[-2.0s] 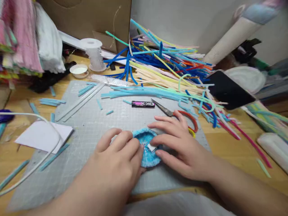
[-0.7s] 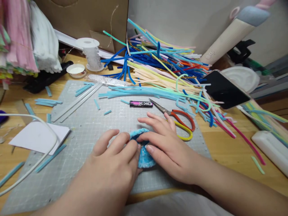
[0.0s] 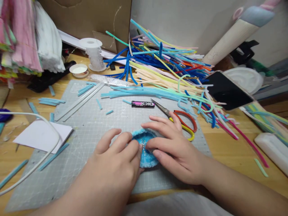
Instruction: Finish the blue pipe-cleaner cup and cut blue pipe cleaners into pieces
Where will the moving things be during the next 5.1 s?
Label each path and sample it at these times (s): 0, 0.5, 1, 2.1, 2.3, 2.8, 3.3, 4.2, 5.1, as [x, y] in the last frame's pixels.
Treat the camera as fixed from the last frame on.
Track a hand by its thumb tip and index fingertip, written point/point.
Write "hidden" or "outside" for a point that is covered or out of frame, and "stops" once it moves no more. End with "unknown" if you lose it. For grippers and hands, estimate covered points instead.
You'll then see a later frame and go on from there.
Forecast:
left hand: [143, 161]/[143, 155] [138, 163]/[141, 156] [139, 160]/[142, 155] [147, 165]/[144, 154] [148, 165]/[145, 155] [144, 163]/[144, 156] [142, 162]/[144, 157] [144, 164]/[147, 155] [135, 169]/[143, 155]
right hand: [155, 152]/[147, 151] [154, 151]/[141, 145] [152, 148]/[140, 143] [155, 149]/[153, 146] [156, 150]/[153, 147] [157, 152]/[155, 148] [157, 153]/[155, 149] stops

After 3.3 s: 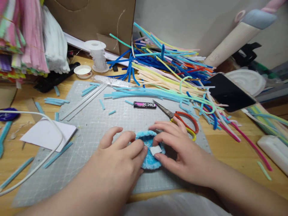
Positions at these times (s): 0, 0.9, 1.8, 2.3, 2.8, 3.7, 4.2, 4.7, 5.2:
blue pipe-cleaner cup with LED light: [150, 150] [150, 151] [150, 151] [150, 151] [150, 144] [149, 144] [149, 144] [149, 141] [149, 141]
left hand: [144, 162]/[146, 157] [146, 164]/[149, 155] [137, 169]/[145, 155] [147, 175]/[143, 171] [147, 163]/[152, 154] [140, 154]/[146, 150] [138, 153]/[146, 145] [138, 150]/[149, 142] [143, 151]/[150, 144]
right hand: [159, 153]/[157, 149] [160, 154]/[157, 150] [159, 154]/[155, 150] [160, 145]/[152, 136] [163, 156]/[153, 152] [157, 157]/[149, 150] [163, 148]/[153, 147] [161, 154]/[149, 144] [161, 153]/[148, 143]

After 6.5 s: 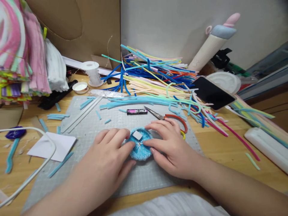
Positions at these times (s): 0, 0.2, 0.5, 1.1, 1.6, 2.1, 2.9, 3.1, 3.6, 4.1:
left hand: [132, 155]/[136, 148] [135, 156]/[141, 150] [135, 155]/[143, 152] [136, 156]/[143, 150] [136, 156]/[142, 151] [134, 156]/[140, 154] [134, 154]/[143, 150] [133, 155]/[143, 149] [140, 159]/[140, 153] [139, 160]/[140, 154]
right hand: [153, 148]/[144, 146] [153, 151]/[144, 151] [153, 156]/[142, 156] [155, 147]/[146, 147] [153, 147]/[145, 149] [150, 155]/[143, 153] [150, 155]/[142, 155] [151, 155]/[142, 155] [150, 150]/[141, 147] [149, 149]/[139, 145]

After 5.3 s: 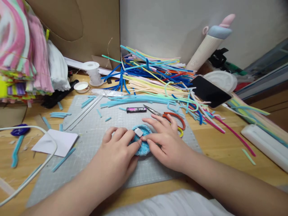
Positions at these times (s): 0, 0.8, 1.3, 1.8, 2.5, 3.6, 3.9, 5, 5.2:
blue pipe-cleaner cup with LED light: [142, 140] [138, 143] [139, 145] [137, 143] [138, 142] [138, 141] [146, 136] [140, 136] [139, 135]
left hand: [136, 152]/[143, 145] [128, 149]/[135, 139] [135, 156]/[139, 148] [129, 152]/[138, 139] [137, 154]/[141, 132] [139, 157]/[140, 129] [143, 158]/[136, 117] [143, 141]/[139, 127] [133, 129]/[145, 136]
right hand: [149, 141]/[142, 143] [152, 151]/[146, 155] [153, 141]/[144, 138] [151, 147]/[146, 144] [148, 149]/[146, 145] [148, 149]/[148, 146] [155, 146]/[154, 151] [148, 137]/[144, 148] [151, 135]/[136, 150]

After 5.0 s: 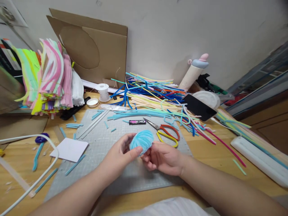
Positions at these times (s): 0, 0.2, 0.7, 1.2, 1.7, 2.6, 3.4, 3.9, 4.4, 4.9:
blue pipe-cleaner cup with LED light: [141, 143] [140, 141] [142, 148] [147, 155] [145, 157] [129, 142] [129, 143] [139, 150] [140, 152] [139, 154]
left hand: [144, 145]/[140, 136] [136, 137]/[145, 143] [132, 135]/[152, 156] [140, 153]/[143, 142] [136, 154]/[140, 152] [137, 144]/[136, 130] [122, 130]/[133, 128] [147, 166]/[143, 132] [140, 158]/[140, 154] [134, 164]/[139, 162]
right hand: [148, 144]/[144, 153] [149, 141]/[138, 154] [149, 145]/[143, 139] [149, 145]/[142, 144] [147, 146]/[141, 144] [153, 140]/[141, 138] [148, 146]/[141, 140] [151, 141]/[147, 137] [151, 150]/[148, 152] [148, 157]/[150, 163]

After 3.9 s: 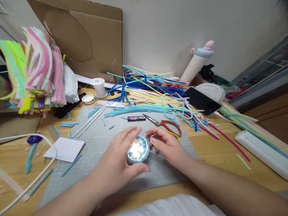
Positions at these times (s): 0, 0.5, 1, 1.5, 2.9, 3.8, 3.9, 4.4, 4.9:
blue pipe-cleaner cup with LED light: [138, 149] [139, 151] [138, 153] [139, 153] [141, 153] [140, 155] [140, 155] [140, 155] [138, 155]
left hand: [147, 166]/[141, 129] [139, 157]/[139, 153] [133, 163]/[138, 161] [135, 166]/[137, 164] [146, 167]/[143, 162] [139, 156]/[144, 152] [140, 156]/[145, 154] [141, 156]/[148, 156] [138, 165]/[139, 142]
right hand: [150, 139]/[146, 135] [150, 148]/[147, 150] [148, 156]/[150, 162] [145, 153]/[135, 143] [150, 159]/[144, 149] [148, 163]/[141, 147] [148, 161]/[140, 147] [148, 160]/[140, 148] [148, 156]/[145, 154]

